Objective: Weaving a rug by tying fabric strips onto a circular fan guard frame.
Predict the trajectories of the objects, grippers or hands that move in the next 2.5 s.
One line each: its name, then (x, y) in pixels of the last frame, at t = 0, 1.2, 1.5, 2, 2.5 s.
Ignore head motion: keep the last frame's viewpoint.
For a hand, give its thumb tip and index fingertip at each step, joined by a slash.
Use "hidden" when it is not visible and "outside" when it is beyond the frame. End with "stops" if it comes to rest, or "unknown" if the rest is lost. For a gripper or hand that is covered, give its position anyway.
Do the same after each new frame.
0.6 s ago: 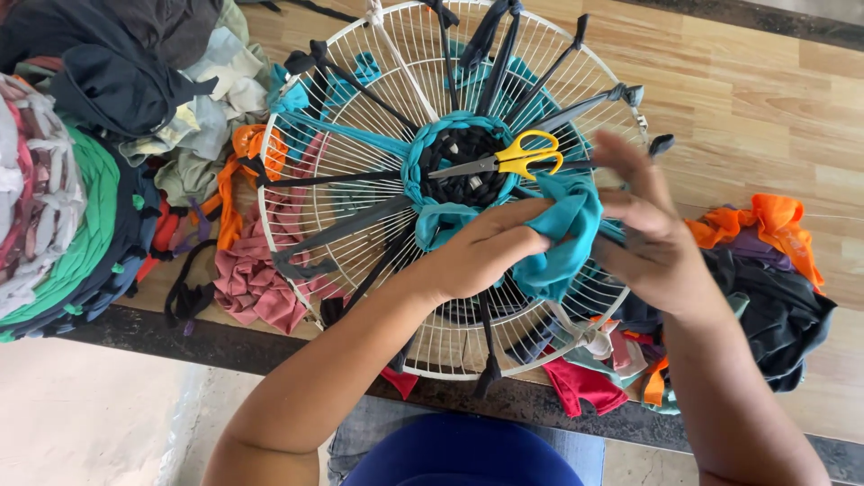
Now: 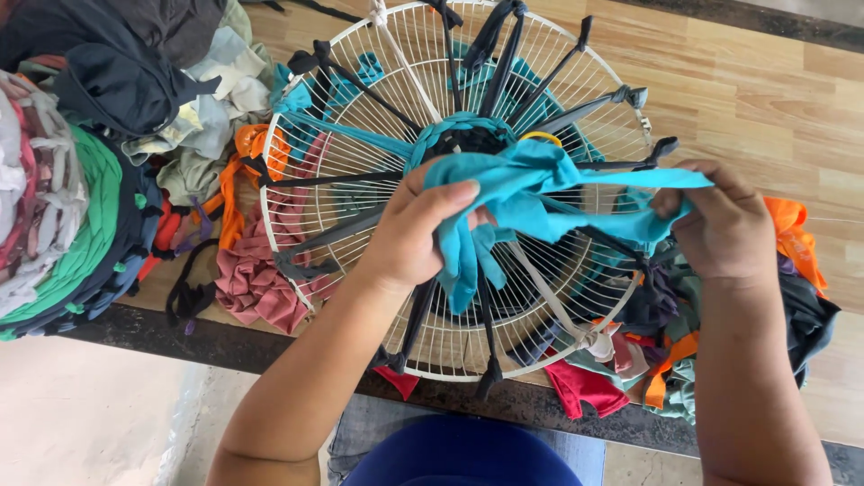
teal fabric strip: (527, 192) (565, 239) (585, 218) (560, 263) (589, 170)
left hand: (465, 187)/(491, 181) (535, 287)/(519, 217) (540, 226)/(544, 218) (539, 212)/(528, 215) (499, 186)/(501, 182)
right hand: (687, 184)/(674, 182) (605, 131)/(582, 155) (724, 153)/(695, 149) (654, 215)/(651, 178) (714, 174)/(709, 171)

